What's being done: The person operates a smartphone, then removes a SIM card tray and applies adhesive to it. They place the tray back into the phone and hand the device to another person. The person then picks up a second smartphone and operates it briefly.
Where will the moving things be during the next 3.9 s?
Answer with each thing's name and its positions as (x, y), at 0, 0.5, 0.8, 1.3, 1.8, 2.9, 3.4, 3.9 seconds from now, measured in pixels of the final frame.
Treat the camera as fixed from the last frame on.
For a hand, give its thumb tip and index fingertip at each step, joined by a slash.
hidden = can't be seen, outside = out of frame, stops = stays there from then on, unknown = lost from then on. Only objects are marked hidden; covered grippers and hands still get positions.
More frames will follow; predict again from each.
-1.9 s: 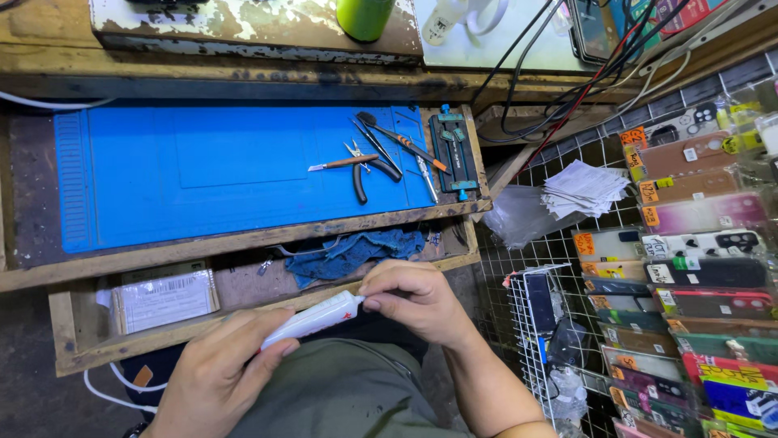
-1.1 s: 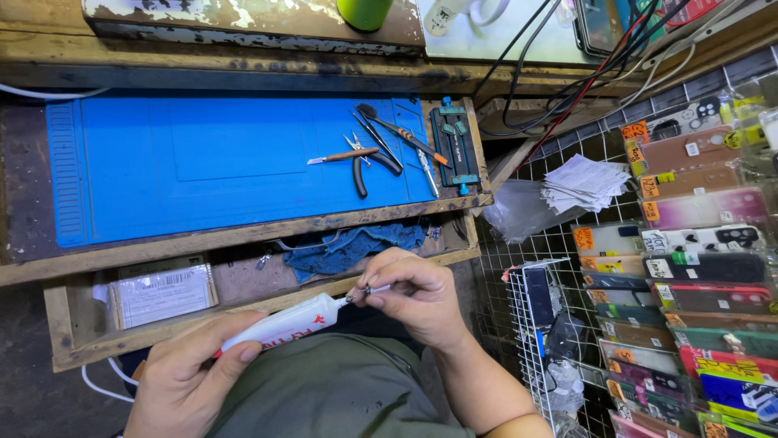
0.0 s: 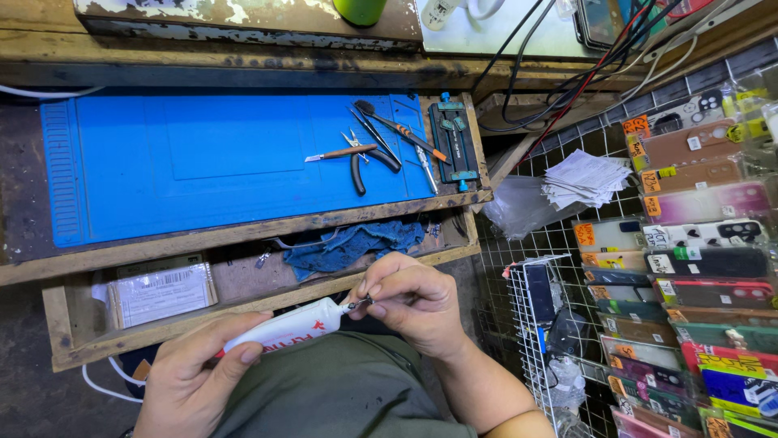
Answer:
white adhesive tube: (286, 328) (285, 328) (285, 330) (284, 332) (284, 339) (246, 151) outside outside
small adhesive tube cap: (367, 301) (366, 303) (367, 303) (362, 310) (360, 317) hidden hidden hidden
left hand: (256, 348)/(262, 317) (255, 348)/(262, 318) (256, 350)/(263, 320) (255, 351)/(261, 321) (256, 362)/(256, 325) (185, 274)/(120, 212) (148, 221)/(109, 185) (148, 224)/(111, 187)
right hand: (374, 310)/(376, 298) (371, 312)/(374, 302) (373, 310)/(376, 298) (372, 317)/(372, 308) (370, 322)/(371, 310) (337, 192)/(343, 156) outside outside

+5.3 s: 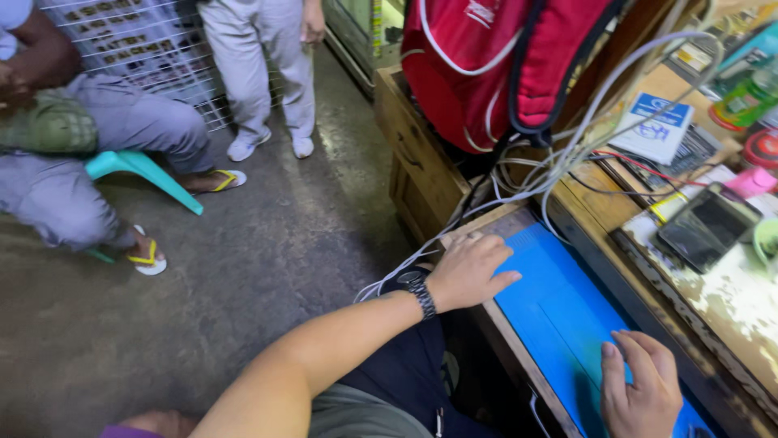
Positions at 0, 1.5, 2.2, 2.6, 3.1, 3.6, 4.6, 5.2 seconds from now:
black smartphone: (706, 227) (706, 227) (706, 227) (706, 227) (706, 227) (764, 277) outside outside
left hand: (517, 280)/(507, 263) (505, 287)/(498, 271) outside outside outside/(749, 283) (727, 306)/(745, 256) outside/(757, 325) (755, 429)/(768, 316)
right hand: (609, 341)/(615, 340) (567, 335)/(575, 342) (576, 359)/(601, 380) (609, 372)/(641, 403) (628, 380)/(647, 399) (633, 378)/(653, 404) outside/(747, 378) (773, 415)/(743, 379)

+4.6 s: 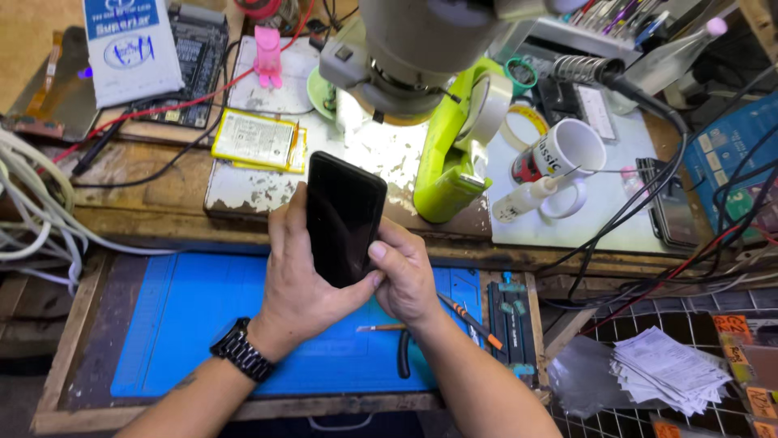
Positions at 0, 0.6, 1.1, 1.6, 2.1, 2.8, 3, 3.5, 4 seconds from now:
black smartphone: (344, 219) (342, 205) (348, 208) (357, 206) (366, 205) (364, 206) (357, 208) (277, 206) (261, 141)
left hand: (375, 275)/(298, 182) (373, 262)/(296, 164) (342, 241)/(317, 162) (344, 258)/(321, 162) (347, 259)/(330, 168) (346, 258)/(324, 168) (347, 264)/(320, 174) (319, 265)/(216, 198) (299, 176)/(196, 112)
right hand: (376, 246)/(349, 215) (378, 232)/(354, 209) (394, 220)/(368, 206) (396, 221)/(385, 184) (380, 229)/(387, 185) (372, 245)/(381, 186) (370, 248)/(378, 189) (395, 266)/(350, 209) (368, 280)/(336, 233)

